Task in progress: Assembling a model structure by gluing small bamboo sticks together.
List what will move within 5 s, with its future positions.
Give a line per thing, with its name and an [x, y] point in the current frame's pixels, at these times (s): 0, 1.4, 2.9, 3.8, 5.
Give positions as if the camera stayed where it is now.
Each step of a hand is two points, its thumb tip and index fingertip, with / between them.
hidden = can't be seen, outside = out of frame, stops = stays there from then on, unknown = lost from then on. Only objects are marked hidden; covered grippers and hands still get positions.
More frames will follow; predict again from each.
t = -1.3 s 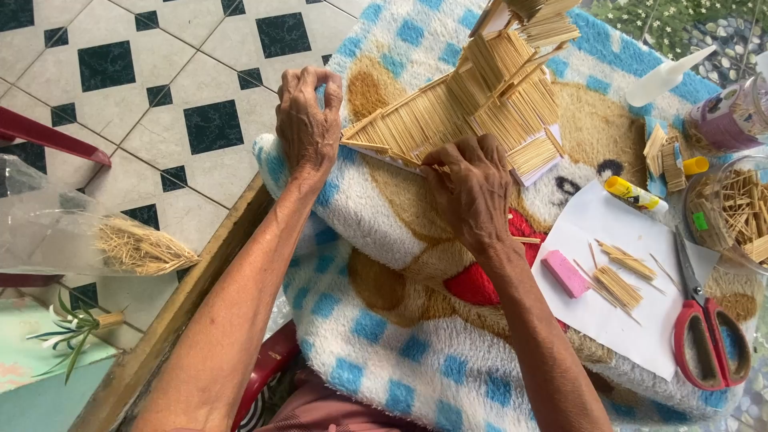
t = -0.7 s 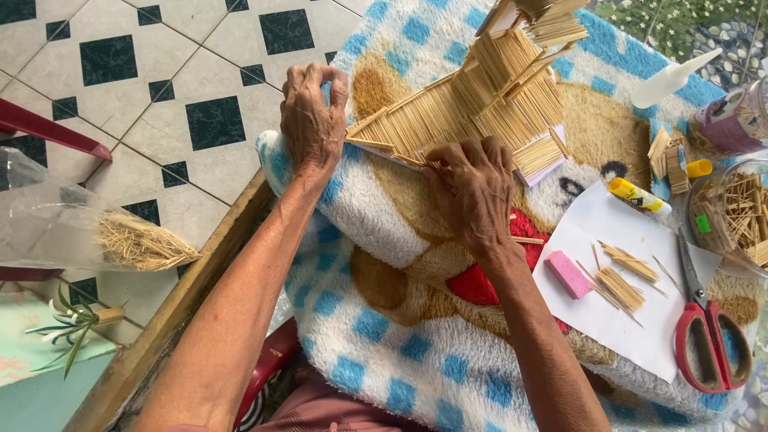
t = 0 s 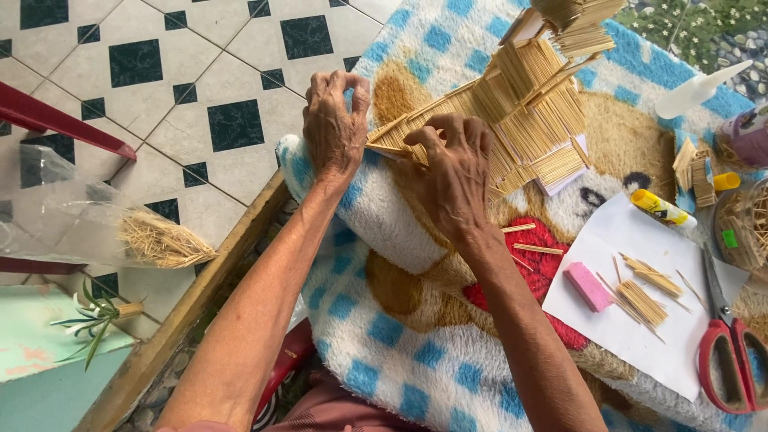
right hand: [401, 157]/[411, 144] [381, 155]/[404, 148] [484, 180]/[492, 179] [482, 185]/[492, 184] [481, 186]/[491, 182]

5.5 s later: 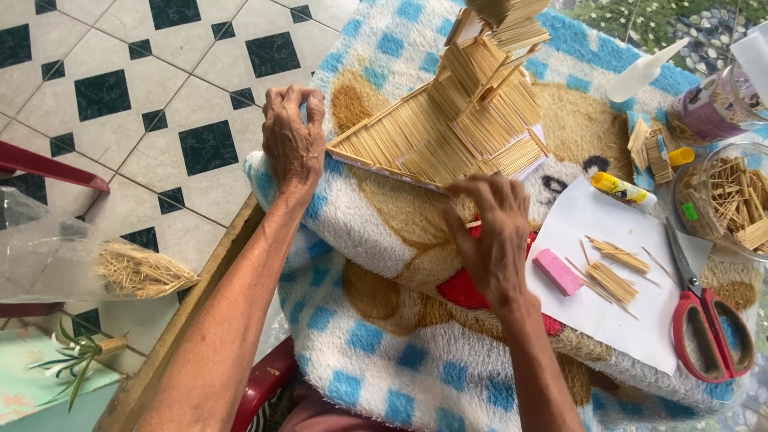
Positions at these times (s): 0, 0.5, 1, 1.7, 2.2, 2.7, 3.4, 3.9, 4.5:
short bamboo stick piece: [474, 223] [474, 223] [474, 223] [477, 218] [538, 168] [552, 94] [559, 117] [545, 111] [544, 55]
left hand: [313, 94]/[316, 104] [313, 97]/[317, 98] [310, 94]/[315, 96] [313, 94]/[318, 103] [316, 89]/[318, 109] [309, 87]/[313, 117] [332, 166]/[324, 121] [325, 157]/[313, 121] [325, 151]/[319, 134]
right hand: [447, 203]/[449, 192] [412, 344]/[414, 333] [500, 280]/[502, 278] [490, 221]/[493, 218] [539, 176]/[544, 170] [557, 105]/[560, 101] [546, 120]/[547, 118] [550, 124]/[549, 120] [547, 64]/[545, 64]

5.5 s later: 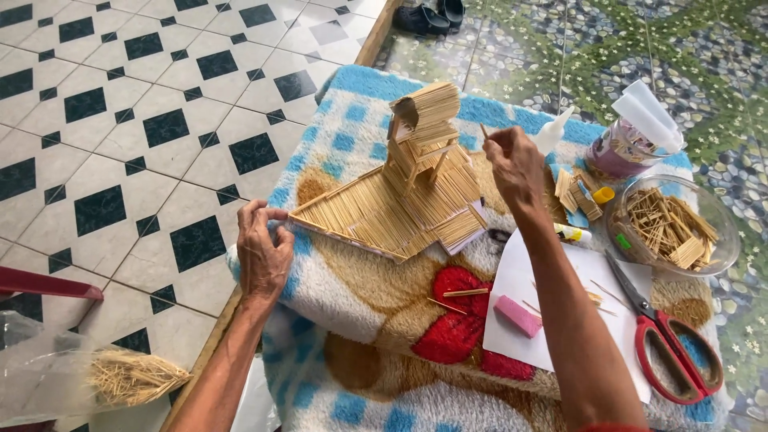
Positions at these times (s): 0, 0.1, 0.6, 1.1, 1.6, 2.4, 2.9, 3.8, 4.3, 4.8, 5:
short bamboo stick piece: [485, 133] [491, 149] [482, 277] [453, 269] [424, 242] [500, 308] [434, 254] [541, 321] [597, 347] [559, 372] [606, 375]
left hand: [281, 232]/[282, 222] [275, 233]/[279, 222] [246, 259]/[242, 245] [250, 269]/[237, 256] [312, 277]/[312, 264] [280, 129]/[290, 131] [321, 141]/[323, 141] [439, 303]/[436, 304] [522, 278]/[524, 286] [549, 292]/[570, 287] [526, 292]/[534, 287]
right hand: [489, 144]/[487, 141] [496, 159]/[495, 157] [488, 294]/[487, 284] [464, 285]/[459, 274] [439, 255]/[436, 245] [505, 327]/[506, 309] [448, 264]/[444, 259] [555, 340]/[557, 330] [611, 369]/[611, 359] [569, 391]/[570, 382] [616, 399]/[620, 387]

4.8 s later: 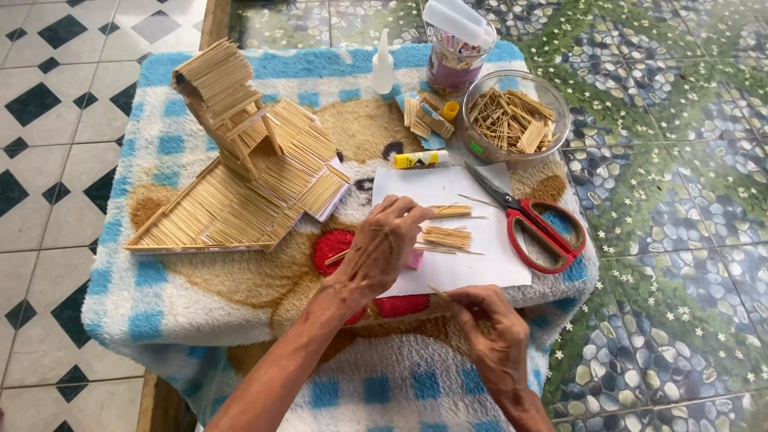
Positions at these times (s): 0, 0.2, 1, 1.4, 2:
short bamboo stick piece: [439, 293] [480, 278] [429, 323] [429, 325] [329, 247]
left hand: [414, 223]/[430, 211] [392, 232]/[396, 223] [40, 256]/[57, 252] [57, 248]/[84, 249] [66, 249]/[94, 248]
right hand: [451, 306]/[451, 298] [494, 295]/[495, 283] [445, 337]/[444, 328] [447, 338]/[442, 328] [335, 246]/[326, 243]

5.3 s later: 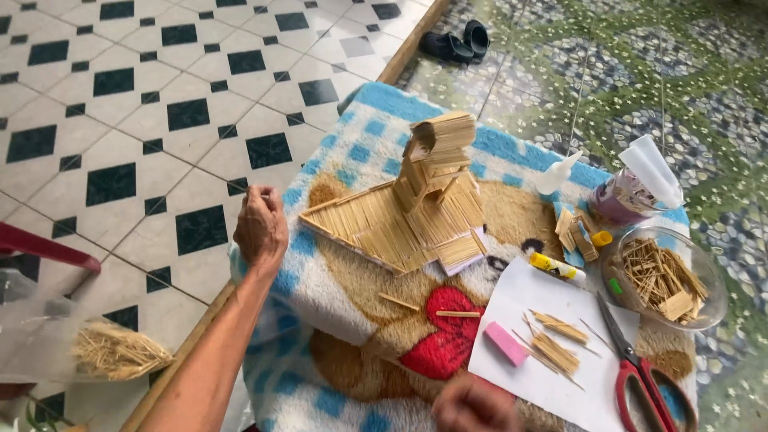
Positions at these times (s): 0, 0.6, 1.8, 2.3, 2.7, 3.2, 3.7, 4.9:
left hand: [267, 192]/[267, 194] [264, 194]/[264, 195] [277, 189]/[286, 224] [277, 191]/[291, 218] [276, 195]/[290, 211] [277, 196]/[289, 200] [282, 196]/[284, 198] [285, 195]/[283, 199]
right hand: [462, 380]/[447, 380] [408, 123]/[456, 87] [497, 216]/[487, 196] [488, 210]/[471, 199] [489, 223]/[480, 215] [488, 229]/[485, 223] [449, 134]/[478, 107] [431, 135]/[456, 104]

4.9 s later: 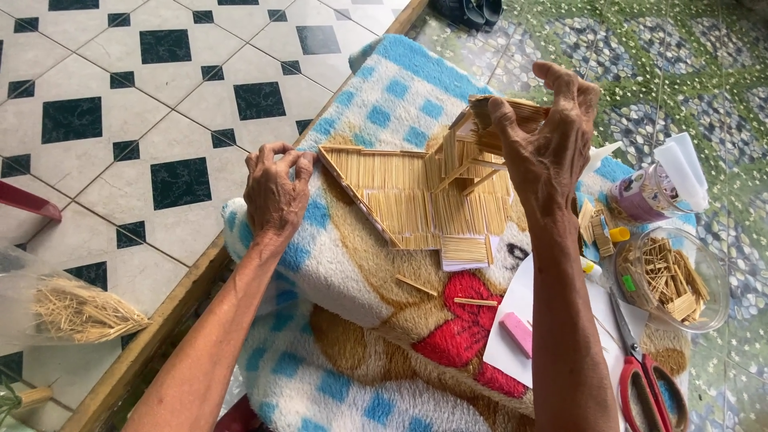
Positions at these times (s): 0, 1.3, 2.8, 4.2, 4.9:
left hand: [307, 155]/[302, 159] [306, 155]/[306, 146] [310, 155]/[315, 145] stops
right hand: [497, 104]/[534, 70] [520, 245]/[539, 216] [508, 200]/[497, 189] [508, 256]/[519, 231] [494, 263]/[510, 235]

